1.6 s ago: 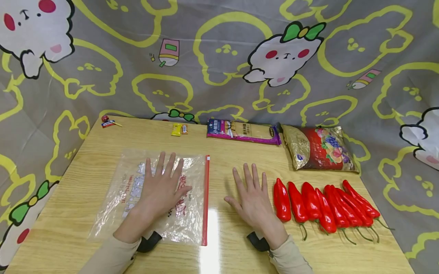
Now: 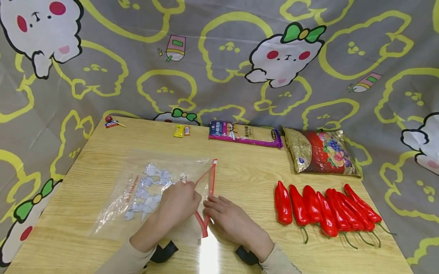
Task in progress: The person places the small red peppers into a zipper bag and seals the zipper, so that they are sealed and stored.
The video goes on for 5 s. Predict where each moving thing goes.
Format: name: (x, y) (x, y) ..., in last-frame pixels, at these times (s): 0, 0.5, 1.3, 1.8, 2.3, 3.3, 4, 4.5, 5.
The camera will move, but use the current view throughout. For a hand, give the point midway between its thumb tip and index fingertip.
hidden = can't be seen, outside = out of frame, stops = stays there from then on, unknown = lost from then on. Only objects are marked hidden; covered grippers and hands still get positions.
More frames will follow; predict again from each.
clear zipper bag with red seal: (158, 198) (160, 192) (159, 193) (155, 193) (155, 194) (154, 194) (151, 196) (148, 196) (146, 196)
red pepper: (283, 203) (283, 203) (283, 203) (283, 203) (281, 201) (233, 195) (191, 195) (173, 194) (170, 195)
left hand: (200, 195) (190, 184) (192, 182) (193, 179) (193, 177) (197, 177) (199, 179) (199, 178) (196, 176)
right hand: (214, 214) (213, 215) (214, 215) (234, 202) (287, 204) (251, 197) (213, 193) (199, 191) (201, 191)

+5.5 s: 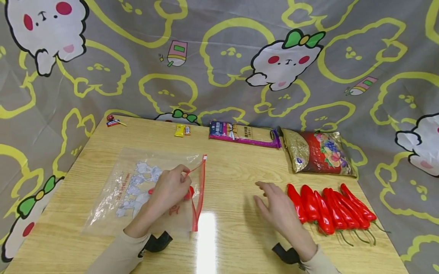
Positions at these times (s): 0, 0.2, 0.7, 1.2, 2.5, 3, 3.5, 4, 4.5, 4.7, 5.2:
red pepper: (297, 204) (294, 200) (295, 201) (289, 199) (181, 204) (175, 206) stops
red pepper: (310, 203) (310, 203) (310, 203) (310, 203) (310, 203) (310, 203) (310, 203) (306, 200) (308, 201) (307, 201) (296, 194)
right hand: (261, 189) (294, 193) (301, 208) (298, 203) (204, 202) (197, 203) (239, 191) (308, 195) (313, 205) (314, 207) (307, 200)

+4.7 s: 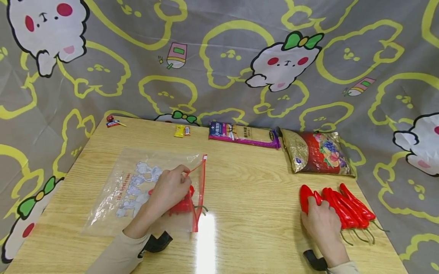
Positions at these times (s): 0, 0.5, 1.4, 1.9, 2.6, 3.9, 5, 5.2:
red pepper: (307, 200) (295, 194) (204, 183) (190, 181) (181, 180) (192, 182) stops
red pepper: (318, 199) (318, 199) (318, 199) (318, 199) (318, 199) (319, 205) (299, 198) (271, 196)
right hand: (314, 207) (306, 199) (221, 185) (209, 183) (202, 184) (326, 207) (304, 200) (278, 196)

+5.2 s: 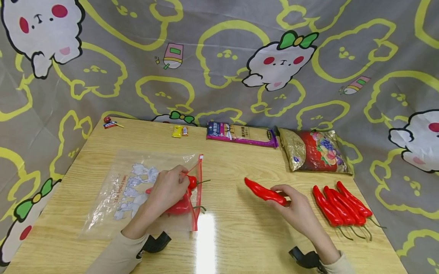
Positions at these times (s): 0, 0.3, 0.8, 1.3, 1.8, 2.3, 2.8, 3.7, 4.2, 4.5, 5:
red pepper: (266, 193) (227, 194) (195, 197) (179, 198) (171, 198) hidden hidden hidden hidden hidden hidden
red pepper: (327, 207) (327, 207) (327, 207) (327, 207) (327, 207) (327, 207) (324, 203) (321, 199) (297, 189) (265, 178) (210, 185)
right hand: (276, 195) (242, 195) (212, 195) (200, 195) (194, 195) (229, 189) (306, 188) (328, 204) (301, 181) (270, 177) (222, 188)

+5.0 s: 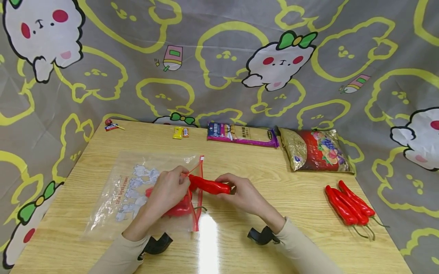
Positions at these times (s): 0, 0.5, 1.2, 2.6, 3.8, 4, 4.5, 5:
red pepper: (209, 186) (190, 183) (174, 180) hidden hidden hidden hidden hidden
red pepper: (341, 207) (341, 207) (341, 207) (334, 199) (299, 187) (272, 187) (215, 209) (192, 212)
right hand: (223, 189) (213, 183) (196, 186) (342, 199) (306, 184) (278, 187) (232, 206) (214, 210)

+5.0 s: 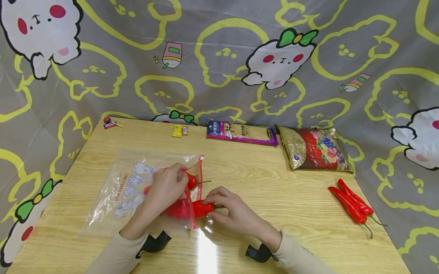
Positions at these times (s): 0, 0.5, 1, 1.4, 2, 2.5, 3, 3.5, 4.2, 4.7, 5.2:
red pepper: (191, 210) (172, 217) (168, 219) stops
red pepper: (348, 205) (348, 205) (348, 205) (348, 205) (348, 205) (348, 205) (340, 198) (340, 198) (254, 182) (213, 180) (198, 171)
right hand: (213, 208) (200, 210) (197, 212) (197, 213) (252, 185) (337, 188) (353, 205) (350, 202) (262, 183) (224, 180) (216, 175)

